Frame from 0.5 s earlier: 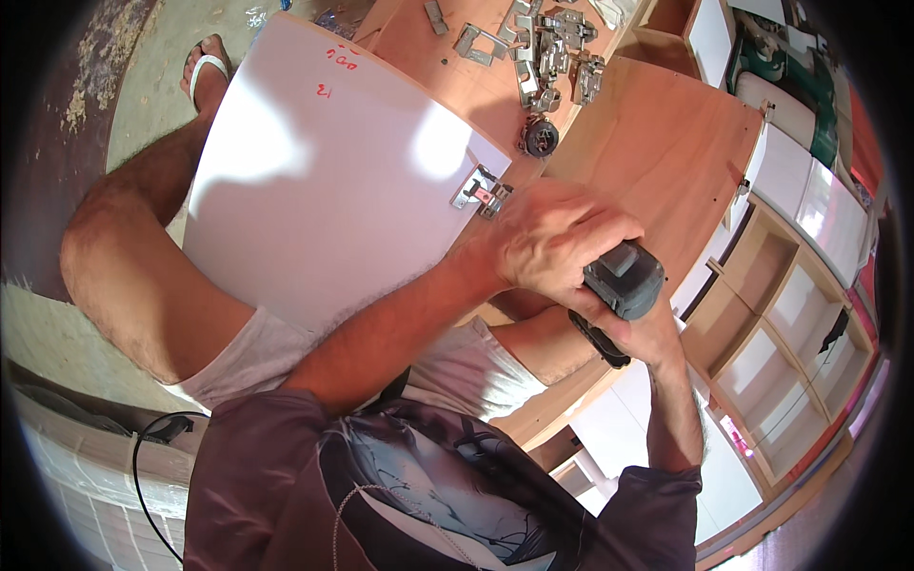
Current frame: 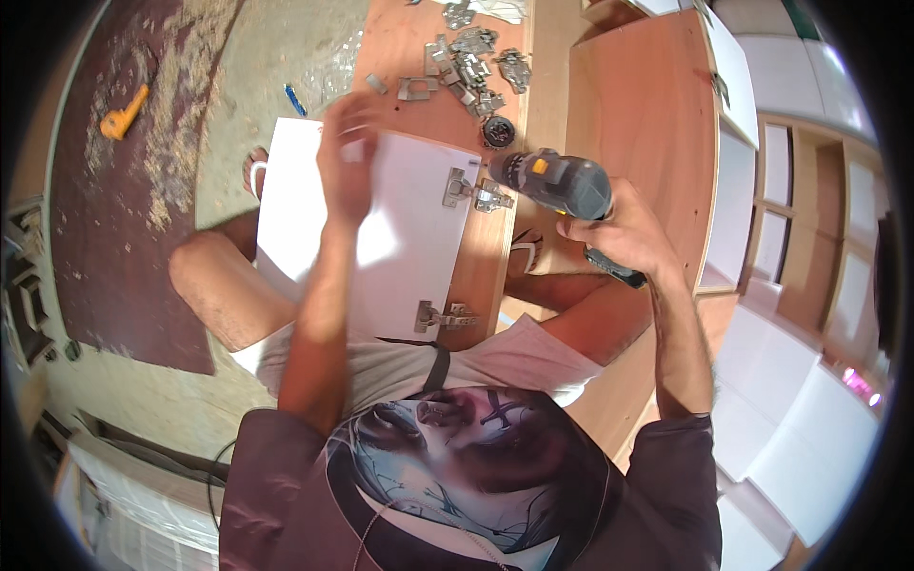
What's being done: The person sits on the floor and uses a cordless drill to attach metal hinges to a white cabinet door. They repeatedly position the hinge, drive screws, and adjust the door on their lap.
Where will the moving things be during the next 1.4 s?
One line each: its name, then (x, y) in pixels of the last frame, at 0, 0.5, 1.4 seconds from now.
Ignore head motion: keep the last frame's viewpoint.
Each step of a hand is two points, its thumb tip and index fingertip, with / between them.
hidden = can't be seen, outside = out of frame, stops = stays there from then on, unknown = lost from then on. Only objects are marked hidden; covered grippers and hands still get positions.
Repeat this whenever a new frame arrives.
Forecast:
white cabinet door with hinges: (374, 228) (354, 221) (373, 239)
gray cordless drill: (568, 193) (552, 281) (523, 262)
left hand: (379, 126)/(364, 96) (283, 180)/(248, 204) (279, 192)/(259, 207)
right hand: (566, 229)/(569, 212) (485, 279)/(514, 251) (629, 290)/(635, 255)

